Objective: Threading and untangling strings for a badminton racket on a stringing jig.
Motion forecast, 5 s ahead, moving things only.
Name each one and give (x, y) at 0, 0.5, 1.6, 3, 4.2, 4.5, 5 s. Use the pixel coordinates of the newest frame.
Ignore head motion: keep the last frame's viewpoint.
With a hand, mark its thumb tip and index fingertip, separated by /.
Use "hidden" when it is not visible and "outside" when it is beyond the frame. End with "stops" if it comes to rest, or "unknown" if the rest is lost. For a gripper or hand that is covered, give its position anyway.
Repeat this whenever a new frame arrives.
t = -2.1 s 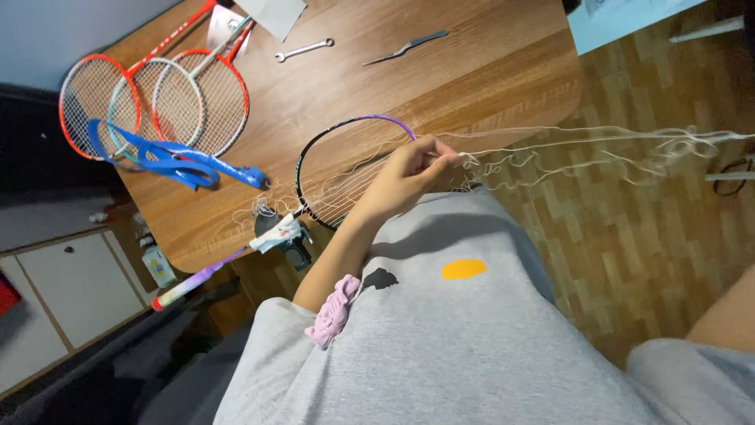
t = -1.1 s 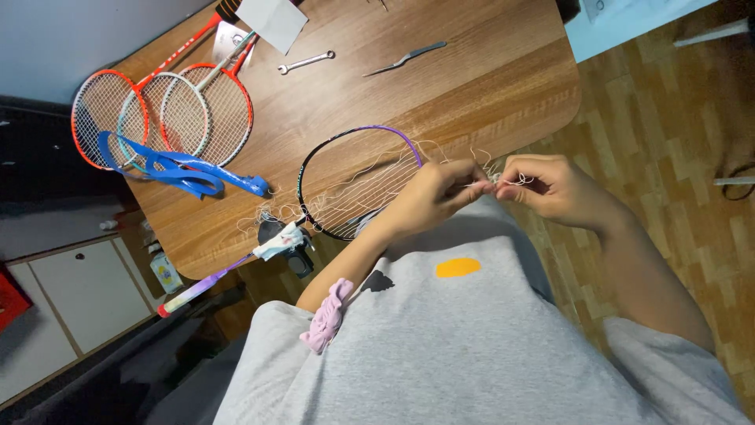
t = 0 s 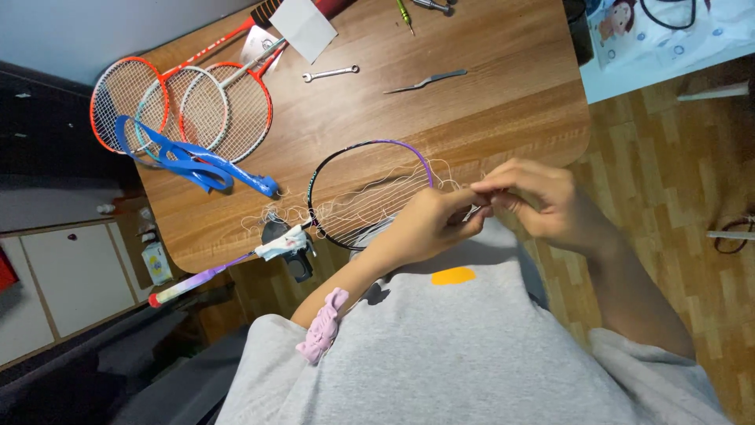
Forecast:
white racket string: (474, 195) (475, 191) (443, 214) (446, 213) (434, 206) stops
left hand: (483, 219)/(489, 207) (464, 206)/(473, 193) (442, 222)/(450, 216) (439, 227)/(436, 216) (431, 220)/(425, 210) (433, 222)/(431, 211) (434, 221)/(431, 209)
right hand: (499, 204)/(480, 190) (486, 201)/(483, 190) (461, 217)/(454, 224) (470, 214)/(466, 211) (443, 219)/(449, 208) stops

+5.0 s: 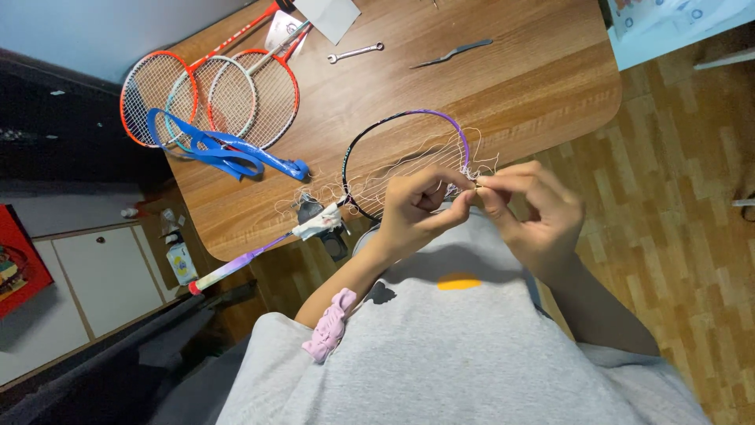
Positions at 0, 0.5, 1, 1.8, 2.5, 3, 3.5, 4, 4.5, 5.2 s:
left hand: (468, 196)/(465, 185) (471, 198)/(469, 185) (470, 193)/(467, 183) (471, 193)/(467, 185) (472, 193)/(471, 178) (473, 193)/(472, 178) (476, 201)/(482, 190) (468, 180)/(466, 170) (466, 179)/(464, 171) (457, 179)/(454, 172)
right hand: (481, 192)/(490, 183) (479, 194)/(488, 186) (478, 191)/(486, 181) (487, 186)/(489, 178) (473, 195)/(480, 180) (492, 179)/(491, 175) (485, 189)/(487, 187) (474, 173)/(488, 163) (471, 176)/(477, 166) (465, 178)/(467, 168)

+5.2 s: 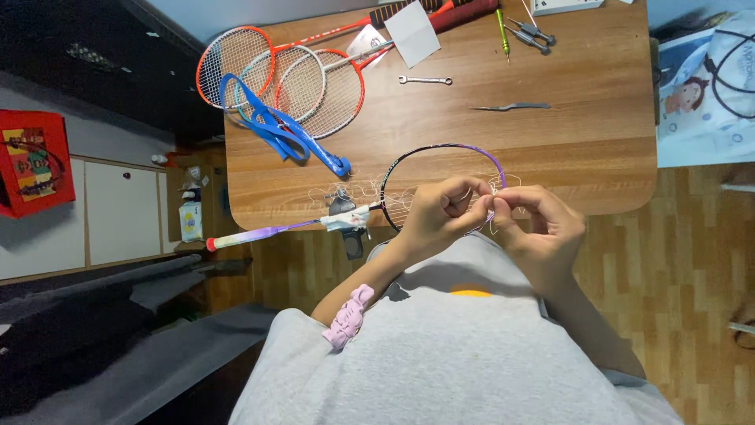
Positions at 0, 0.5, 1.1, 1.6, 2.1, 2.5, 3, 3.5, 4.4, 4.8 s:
left hand: (487, 203)/(487, 197) (483, 199)/(492, 193) (480, 188)/(499, 189) (483, 191)/(490, 191) (489, 195)/(495, 195) (485, 192)/(491, 190) (488, 194)/(501, 182) (481, 194)/(486, 191) (488, 197)/(493, 194) (489, 200)/(496, 187)
right hand: (496, 204)/(500, 196) (498, 199)/(498, 193) (500, 201)/(505, 192) (509, 201)/(503, 187) (501, 210)/(505, 203) (511, 201)/(522, 197) (514, 196)/(520, 198) (502, 203)/(498, 192) (506, 192)/(500, 188) (507, 195)/(505, 194)

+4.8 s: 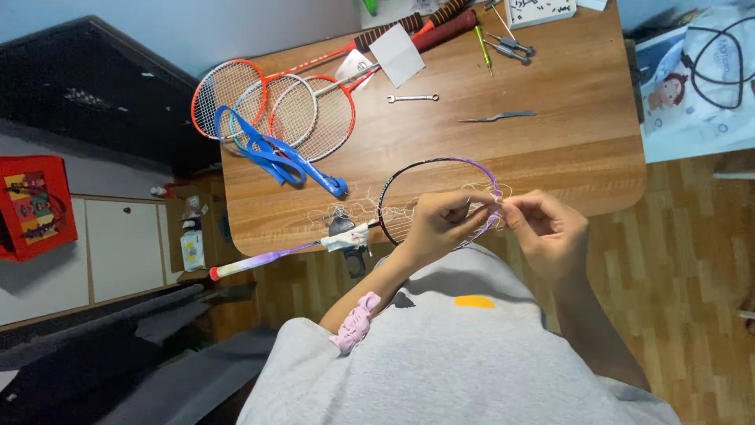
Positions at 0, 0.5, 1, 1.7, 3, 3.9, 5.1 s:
white racket string: (497, 204) (501, 206) (509, 201) (510, 206) (530, 217) (579, 218) (555, 203)
left hand: (488, 212)/(494, 200) (499, 211)/(496, 209) (501, 219)/(497, 215) (495, 179)/(520, 192) (526, 237)/(540, 212) (567, 211)/(572, 215) (553, 215)/(558, 218)
right hand: (506, 207)/(504, 206) (506, 212)/(508, 211) (521, 196)/(519, 204) (524, 212)/(521, 211) (569, 225)/(554, 229) (617, 220)/(594, 226) (586, 211)/(581, 213)

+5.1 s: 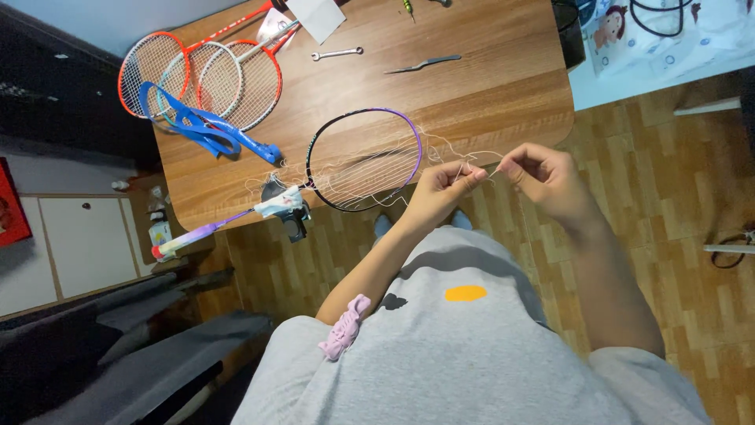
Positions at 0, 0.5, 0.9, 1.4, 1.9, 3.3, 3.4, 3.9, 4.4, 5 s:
white racket string: (478, 163) (471, 168) (469, 164) (475, 159) (481, 144) (122, 341) (92, 357) (254, 188) (277, 172) (282, 174)
left hand: (479, 175)/(485, 179) (458, 163)/(466, 180) (458, 171)/(467, 180) (460, 178)/(466, 184) (455, 197)/(461, 198) unknown
right hand: (503, 168)/(500, 170) (483, 181)/(484, 179) (499, 164)/(502, 167) (527, 153)/(526, 153) (545, 145)/(543, 148) (301, 174)/(282, 146) (281, 199)/(252, 165) (283, 188)/(283, 182) (282, 173)/(287, 172) (276, 185)/(289, 180)

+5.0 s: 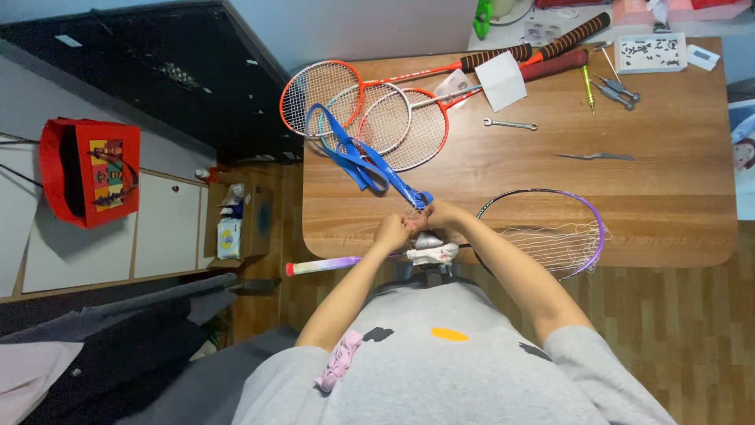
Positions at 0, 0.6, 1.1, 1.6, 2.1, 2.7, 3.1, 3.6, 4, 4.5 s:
white racket string: (418, 220) (413, 225) (421, 223) (419, 218) (424, 211) (422, 216) (426, 216) (312, 189) (250, 219) (272, 234)
left hand: (415, 226)/(407, 228) (398, 226)/(395, 227) (412, 217)/(409, 224) (414, 214)/(411, 213) (424, 223)/(421, 219) (421, 217)/(414, 213) (424, 223)/(421, 219) (278, 198)/(280, 198) (150, 231)/(147, 233) (138, 246)/(130, 235)
right hand: (413, 230)/(423, 227) (425, 228)/(432, 225) (421, 233)/(431, 227) (426, 216)/(428, 221) (437, 188)/(437, 196) (433, 224)/(425, 216) (430, 217)/(430, 213) (430, 216)/(440, 220) (470, 225)/(480, 211) (434, 192)/(440, 195)

